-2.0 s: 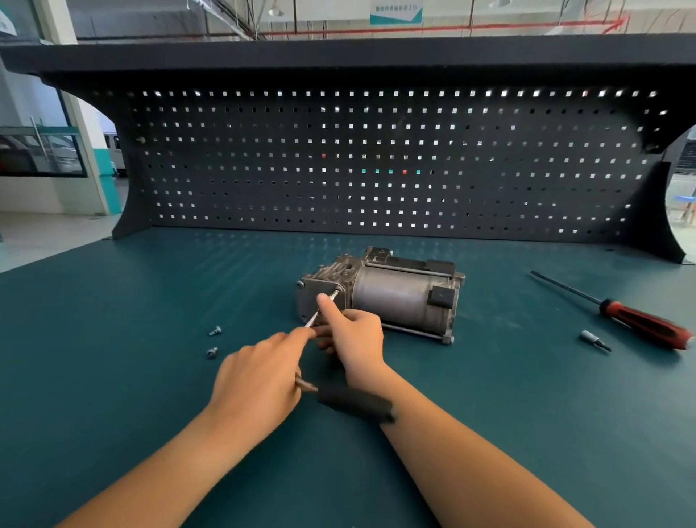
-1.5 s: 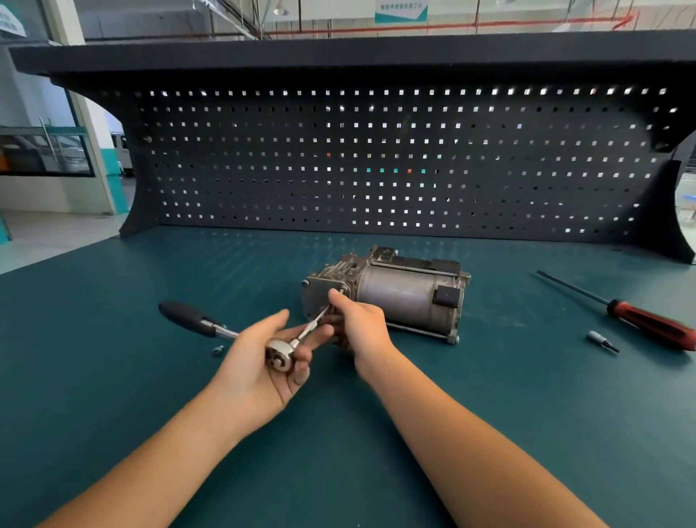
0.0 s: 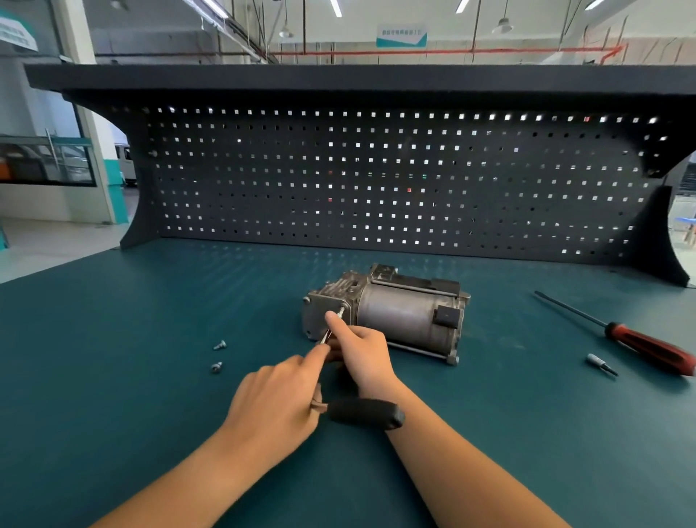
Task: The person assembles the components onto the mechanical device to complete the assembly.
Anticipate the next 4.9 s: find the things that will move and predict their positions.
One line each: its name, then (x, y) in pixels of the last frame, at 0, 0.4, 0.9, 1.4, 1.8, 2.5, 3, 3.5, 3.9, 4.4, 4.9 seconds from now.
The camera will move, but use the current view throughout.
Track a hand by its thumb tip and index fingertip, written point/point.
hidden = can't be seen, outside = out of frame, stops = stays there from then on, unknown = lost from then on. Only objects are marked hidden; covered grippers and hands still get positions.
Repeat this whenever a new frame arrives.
ratchet wrench with black handle: (325, 408) (255, 354) (328, 394) (236, 353) (291, 360) (263, 342) (261, 351) (195, 332) (203, 333) (189, 338) (289, 379)
left hand: (316, 372)/(332, 326) (321, 350)/(332, 339) (312, 364)/(326, 316) (308, 353)/(322, 360) (305, 371)/(318, 375) (307, 366)/(335, 347) (303, 369)/(330, 344) (259, 351)/(284, 337) (265, 356)/(295, 339) (257, 348)/(275, 336) (276, 358)/(291, 318)
right hand: (321, 313)/(324, 346) (325, 312)/(319, 333) (323, 308)/(315, 338) (322, 309)/(313, 330) (323, 309)/(319, 338) (326, 309)/(314, 333) (325, 311)/(309, 331) (278, 322)/(268, 335) (285, 320)/(277, 340) (282, 322)/(272, 339) (282, 309)/(269, 331)

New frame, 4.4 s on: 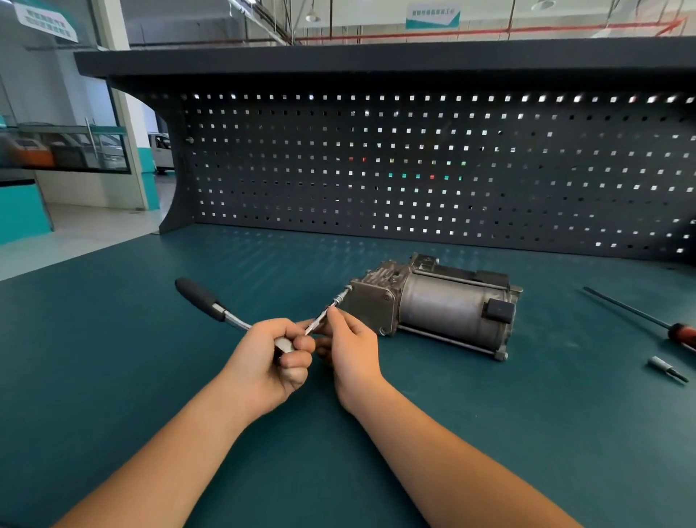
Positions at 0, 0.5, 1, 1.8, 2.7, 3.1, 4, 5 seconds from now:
ratchet wrench with black handle: (238, 322) (333, 367) (242, 328) (241, 317) (230, 321) (324, 376) (337, 369) (321, 372)
left hand: (304, 336)/(322, 324) (322, 346)/(335, 306) (314, 319)/(319, 319) (301, 315)/(324, 320) (283, 302)/(320, 313) (297, 347)/(324, 314) (315, 346)/(339, 318) (318, 334)/(327, 296)
right hand: (325, 310)/(316, 327) (324, 297)/(312, 319) (340, 289)/(320, 308) (330, 293)/(322, 304) (323, 296)/(312, 310) (325, 298)/(319, 311) (322, 290)/(323, 311) (322, 293)/(316, 306)

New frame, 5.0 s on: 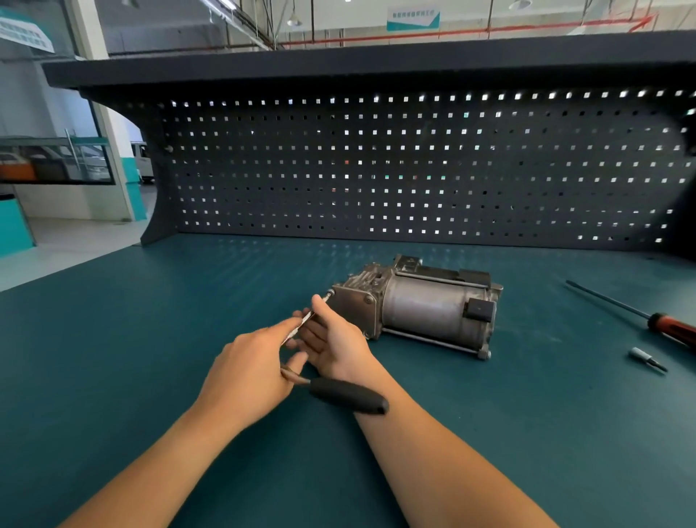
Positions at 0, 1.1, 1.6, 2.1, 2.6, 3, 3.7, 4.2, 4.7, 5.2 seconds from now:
ratchet wrench with black handle: (304, 381) (225, 319) (302, 393) (240, 348) (306, 383) (211, 323) (301, 377) (232, 331) (265, 339) (311, 385)
left hand: (299, 342)/(308, 303) (272, 305)/(297, 318) (277, 353)/(293, 327) (266, 316)/(279, 325) (298, 346)/(294, 330) (257, 305)/(275, 324) (290, 350)/(300, 334) (298, 339)/(308, 338) (300, 340)/(311, 335) (286, 354)/(300, 309)

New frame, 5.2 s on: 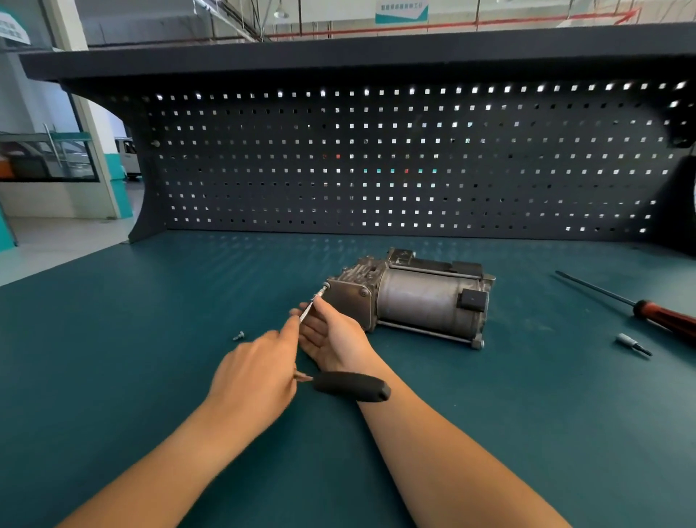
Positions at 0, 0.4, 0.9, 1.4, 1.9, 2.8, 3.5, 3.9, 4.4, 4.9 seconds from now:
ratchet wrench with black handle: (308, 378) (208, 343) (295, 371) (215, 337) (236, 313) (223, 316) (230, 318) (145, 305) (164, 336) (196, 344)
left hand: (282, 348)/(295, 303) (271, 318)/(287, 316) (279, 336)/(298, 286) (277, 322)/(287, 321) (278, 339)/(304, 315) (286, 350)/(316, 321) (287, 350)/(309, 341) (178, 320)/(191, 314) (165, 339)/(141, 369) (192, 340)/(165, 340)
right hand: (309, 298)/(297, 308) (312, 292)/(294, 304) (302, 291)/(298, 315) (307, 290)/(294, 306) (306, 293)/(296, 309) (310, 296)/(302, 298) (313, 295)/(296, 306) (288, 315)/(282, 323) (285, 370)/(280, 376) (296, 373)/(288, 380)

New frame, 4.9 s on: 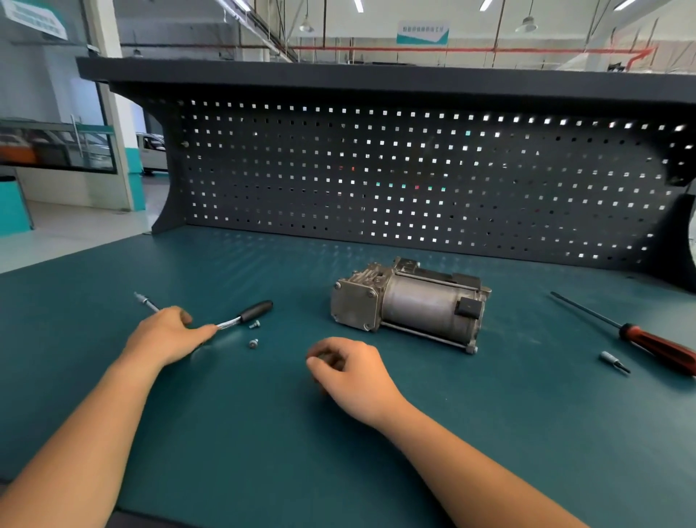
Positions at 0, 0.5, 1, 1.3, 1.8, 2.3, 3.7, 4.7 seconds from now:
metal air compressor unit: (411, 304) (411, 304) (406, 313) (384, 333) (372, 331) (366, 315) (422, 310) (459, 307)
left hand: (213, 324)/(188, 322) (223, 299)/(220, 303) (324, 328)/(330, 334) (333, 337)/(343, 327) (340, 319)/(321, 301) (328, 285)/(326, 294) (413, 269)/(407, 252) (433, 322)/(416, 274)
right hand: (308, 357)/(300, 362) (451, 318)/(489, 279) (432, 330)/(461, 309) (363, 413)/(384, 353) (412, 319)/(412, 297) (406, 258)/(419, 240) (427, 233)/(449, 239) (542, 224)/(518, 256)

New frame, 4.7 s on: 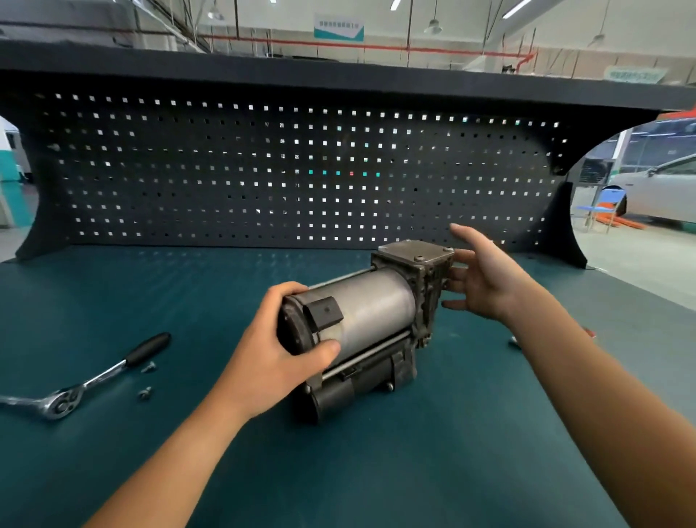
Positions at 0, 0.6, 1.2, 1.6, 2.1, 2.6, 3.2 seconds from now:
metal air compressor unit: (368, 327) (367, 324) (386, 329) (375, 337) (338, 324) (312, 307) (308, 307)
left hand: (338, 350)/(320, 293) (276, 270)/(292, 260) (302, 287)/(320, 303) (296, 294)/(308, 299) (274, 296)/(289, 282) (215, 278)/(216, 268) (105, 404)/(90, 395)
right hand: (447, 224)/(429, 257) (421, 244)/(418, 254) (436, 241)/(436, 260) (442, 268)/(438, 276) (398, 291)/(392, 287) (361, 288)/(362, 289) (121, 409)/(151, 393)

